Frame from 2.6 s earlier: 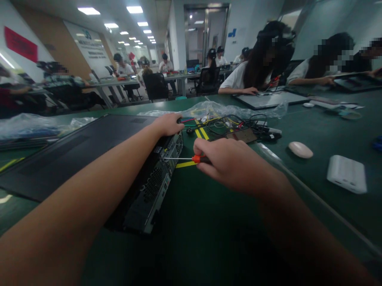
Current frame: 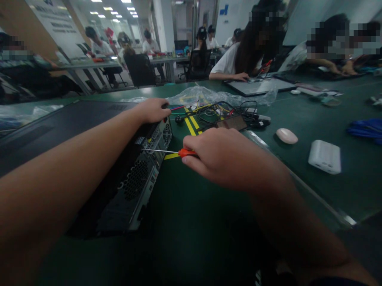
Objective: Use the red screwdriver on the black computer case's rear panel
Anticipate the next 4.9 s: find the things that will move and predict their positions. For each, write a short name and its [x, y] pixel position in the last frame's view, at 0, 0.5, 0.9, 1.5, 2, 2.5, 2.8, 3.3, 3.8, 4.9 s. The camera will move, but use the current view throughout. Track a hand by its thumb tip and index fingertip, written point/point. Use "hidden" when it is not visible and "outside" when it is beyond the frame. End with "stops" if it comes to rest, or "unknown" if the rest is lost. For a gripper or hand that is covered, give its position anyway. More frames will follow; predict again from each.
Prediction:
right hand: [186, 154]/[193, 156] [189, 150]/[187, 149] [187, 152]/[190, 153] [185, 154]/[191, 154] [181, 147]/[193, 157] [188, 147]/[188, 148] [189, 148]/[189, 149] [188, 150]/[189, 149] [188, 148]/[190, 149] [188, 148]/[184, 146]

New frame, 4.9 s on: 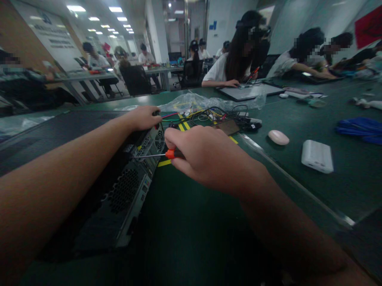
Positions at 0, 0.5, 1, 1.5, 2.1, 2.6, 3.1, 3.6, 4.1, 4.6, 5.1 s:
right hand: [176, 153]/[173, 151] [175, 153]/[177, 152] [174, 155]/[180, 155] [174, 158]/[175, 150] [178, 151]/[177, 151] [177, 152]/[176, 151] [175, 154]/[178, 153] [169, 153]/[181, 159] [175, 153]/[176, 152] stops

